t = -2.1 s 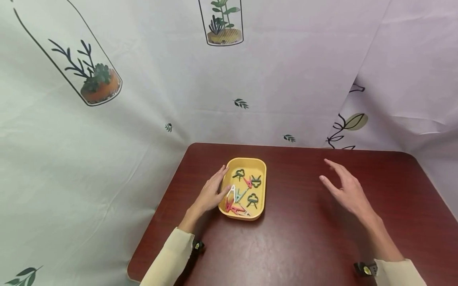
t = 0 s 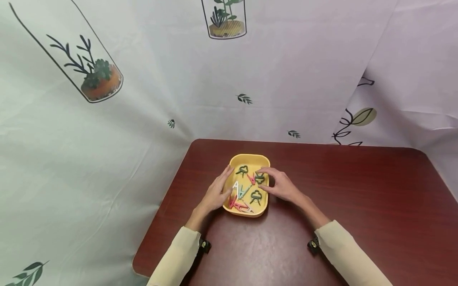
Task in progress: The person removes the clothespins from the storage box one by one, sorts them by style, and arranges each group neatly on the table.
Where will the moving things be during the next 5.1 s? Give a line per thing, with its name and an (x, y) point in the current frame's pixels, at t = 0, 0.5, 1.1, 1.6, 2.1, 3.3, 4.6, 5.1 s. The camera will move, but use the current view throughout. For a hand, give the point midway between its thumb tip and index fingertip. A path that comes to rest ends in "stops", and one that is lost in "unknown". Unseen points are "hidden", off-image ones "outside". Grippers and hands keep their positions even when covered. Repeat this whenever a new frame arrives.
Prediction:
mint green clothespin: (243, 192) (243, 192) (243, 192) (243, 192) (243, 192) (242, 193) (240, 184) (243, 175)
right hand: (256, 181) (246, 182) (243, 187) (241, 187) (241, 189) (241, 191) (240, 182) (244, 175)

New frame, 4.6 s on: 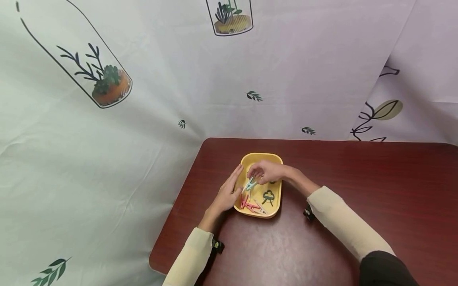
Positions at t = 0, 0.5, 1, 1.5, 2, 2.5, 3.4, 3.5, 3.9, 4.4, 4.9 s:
mint green clothespin: (250, 184) (254, 176) (265, 167) (283, 159) (312, 156) (342, 162) (364, 175) (364, 177) (363, 179) (365, 183) (361, 185)
right hand: (251, 182) (254, 175) (267, 166) (287, 159) (318, 157) (350, 164) (369, 178) (369, 180) (368, 182) (370, 186) (366, 188)

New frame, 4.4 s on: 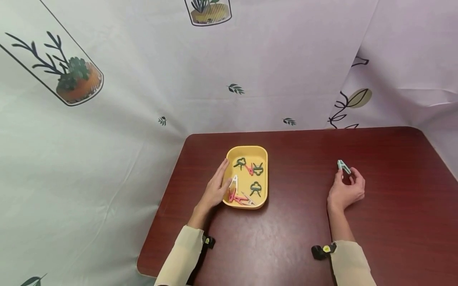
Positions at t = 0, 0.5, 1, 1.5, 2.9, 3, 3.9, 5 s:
right hand: (348, 170) (344, 171) (352, 168) (367, 150) (255, 131) (248, 135) (231, 172) (231, 182)

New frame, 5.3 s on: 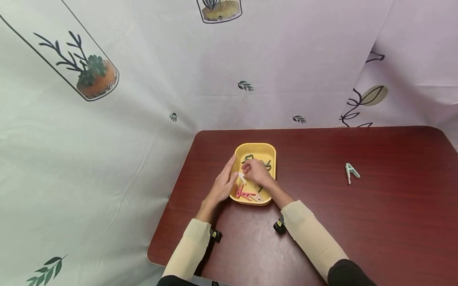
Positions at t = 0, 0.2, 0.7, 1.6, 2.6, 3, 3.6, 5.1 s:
white clothespin: (241, 178) (242, 178) (242, 178) (245, 176) (244, 173) (244, 168) (245, 158) (304, 136)
right hand: (240, 174) (241, 174) (238, 174) (242, 178) (241, 173) (242, 170) (244, 157) (305, 136)

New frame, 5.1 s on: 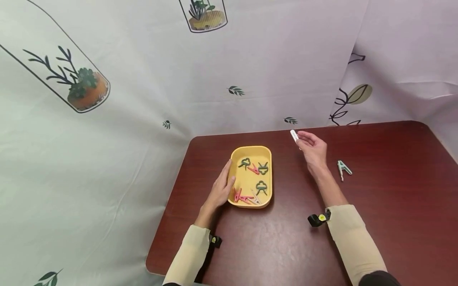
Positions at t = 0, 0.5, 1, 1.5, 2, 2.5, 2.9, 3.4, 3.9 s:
white clothespin: (295, 137) (315, 154) (319, 167) (308, 171) (308, 170) (313, 168) (309, 168) (305, 168) (305, 167)
right hand: (296, 136) (317, 150) (325, 161) (317, 166) (311, 171) (321, 170) (315, 166) (308, 167) (308, 170)

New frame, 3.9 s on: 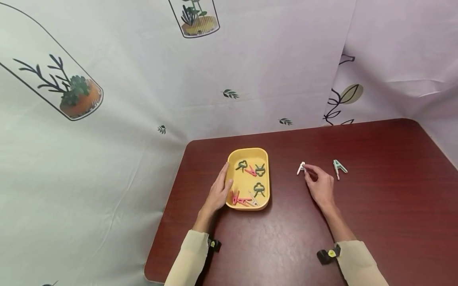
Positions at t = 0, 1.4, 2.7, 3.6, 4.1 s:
white clothespin: (301, 168) (301, 169) (302, 169) (314, 169) (320, 168)
right hand: (304, 170) (306, 171) (305, 170) (312, 172) (319, 170)

